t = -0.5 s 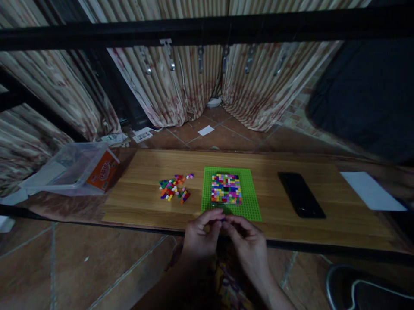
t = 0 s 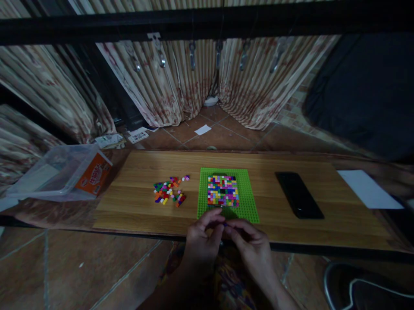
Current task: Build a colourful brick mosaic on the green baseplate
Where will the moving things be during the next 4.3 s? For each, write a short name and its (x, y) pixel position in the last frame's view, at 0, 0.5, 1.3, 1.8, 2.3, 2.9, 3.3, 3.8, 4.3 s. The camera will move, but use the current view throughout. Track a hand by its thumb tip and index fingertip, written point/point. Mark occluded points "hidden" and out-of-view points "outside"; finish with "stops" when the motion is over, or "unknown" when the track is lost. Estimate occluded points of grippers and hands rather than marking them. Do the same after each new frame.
small purple brick: (224, 223) (229, 218) (229, 200) hidden hidden hidden hidden hidden hidden
small red brick: (182, 198) (182, 198) (182, 198) (182, 198) (182, 198) (181, 201) (181, 199) (197, 221) (236, 202)
left hand: (221, 226)/(222, 210) (224, 219)/(221, 203) (225, 199)/(213, 181) (230, 199)/(213, 178) (215, 204)/(203, 186) (164, 222)/(163, 208) (164, 222)/(167, 209) (171, 218)/(171, 208) (207, 210)/(207, 195)
right hand: (228, 228)/(225, 225) (236, 222)/(230, 218) (235, 204)/(235, 199) (235, 204)/(236, 198) (241, 212)/(240, 205) (184, 209)/(176, 206) (182, 206)/(176, 207) (200, 221)/(196, 224) (240, 205)/(238, 204)

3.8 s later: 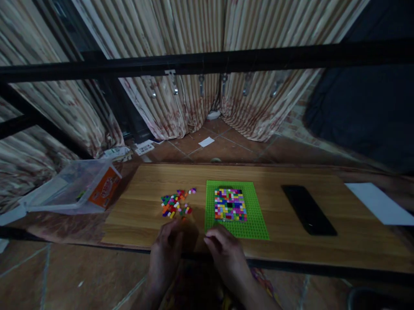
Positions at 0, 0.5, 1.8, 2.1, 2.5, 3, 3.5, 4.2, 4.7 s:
small red brick: (206, 237) (245, 217) hidden hidden hidden hidden hidden hidden hidden
small orange brick: (183, 217) (183, 217) (183, 217) (183, 217) (184, 217) (184, 218) (213, 241) (247, 217) hidden
left hand: (180, 233)/(180, 222) (216, 225)/(215, 209) (239, 234)/(247, 218) (241, 234)/(248, 219) (194, 238)/(198, 216) (172, 243)/(174, 227) (181, 241)/(183, 225) (209, 230)/(210, 214) (248, 235)/(251, 219)
right hand: (210, 236)/(206, 240) (250, 220)/(247, 219) (251, 222)/(249, 218) (255, 225)/(253, 220) (244, 237)/(242, 232) (186, 224)/(183, 221) (214, 240)/(212, 240) (248, 220)/(249, 212) (249, 223)/(251, 211)

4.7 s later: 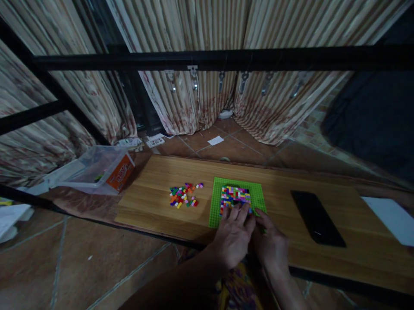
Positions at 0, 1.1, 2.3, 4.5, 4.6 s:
left hand: (251, 233)/(256, 218) (227, 211)/(232, 192) (217, 190)/(219, 185) (247, 190)/(249, 186) (247, 191)/(247, 184)
right hand: (254, 221)/(256, 210) (261, 206)/(260, 200) (248, 195)/(244, 187) (220, 186)/(221, 180) (221, 186)/(221, 181)

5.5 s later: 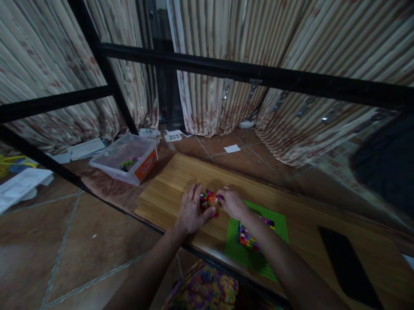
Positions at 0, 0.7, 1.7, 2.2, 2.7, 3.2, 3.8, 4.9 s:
pile of loose colourful bricks: (208, 201) (212, 212) (215, 210) (216, 210) (216, 211) (214, 212) (213, 215) hidden
small dark brick: hidden hidden (263, 214) (249, 210) (245, 212) (246, 211) hidden hidden
left hand: (214, 209)/(203, 187) (218, 222)/(217, 203) (217, 217)/(218, 202) (217, 217)/(217, 202) (218, 217)/(217, 202) (218, 219)/(218, 203) (216, 222)/(220, 204) (214, 215)/(216, 216)
right hand: (220, 199)/(215, 199) (219, 209)/(212, 210) (267, 217)/(261, 214) (252, 210)/(247, 209) (248, 210)/(243, 209) (249, 213)/(245, 207) (222, 216)/(217, 216) (214, 216)/(211, 218)

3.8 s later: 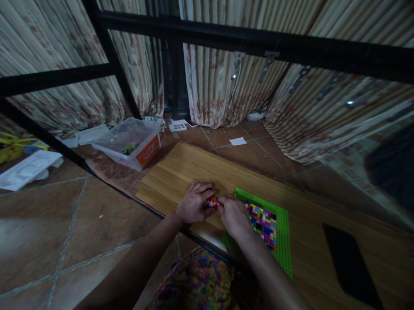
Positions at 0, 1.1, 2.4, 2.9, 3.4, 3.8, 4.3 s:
small magenta brick: hidden (212, 200) (248, 202) (248, 202) (247, 202) (247, 201) hidden
left hand: (215, 210)/(220, 194) (213, 204)/(215, 205) (210, 197)/(213, 195) (210, 197)/(213, 195) (210, 198)/(213, 196) (210, 198)/(214, 196) (222, 206)/(225, 204)
right hand: (221, 205)/(216, 206) (213, 205)/(210, 206) (252, 203)/(249, 201) (250, 203)/(247, 202) (250, 202)/(247, 203) (249, 203)/(246, 204) (263, 207)/(256, 204)

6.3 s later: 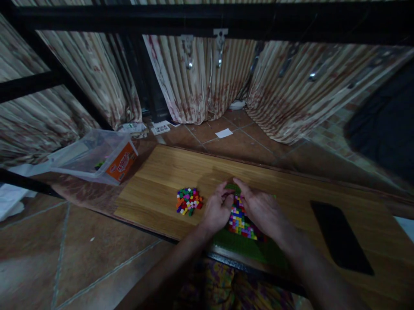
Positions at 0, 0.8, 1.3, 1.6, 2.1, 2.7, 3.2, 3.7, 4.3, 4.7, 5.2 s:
small red-orange brick: hidden hidden hidden hidden hidden (200, 201) (205, 208) (243, 200) stops
left hand: (232, 197)/(231, 182) (234, 200)/(233, 186) (239, 197)/(239, 187) (237, 197)/(241, 189) (235, 193)/(232, 183) (178, 209)/(178, 203) (188, 209)/(188, 203) (226, 195)/(228, 189) (236, 194)/(241, 186) (238, 196)/(242, 187) (238, 198)/(243, 187)
right hand: (246, 198)/(233, 180) (239, 199)/(236, 179) (239, 199)/(238, 180) (240, 199)/(238, 180) (253, 195)/(255, 181) (205, 203)/(197, 201) (206, 208)/(202, 209) (245, 199)/(242, 199) (242, 199)/(238, 196) (245, 199)/(238, 197) (245, 199)/(239, 197)

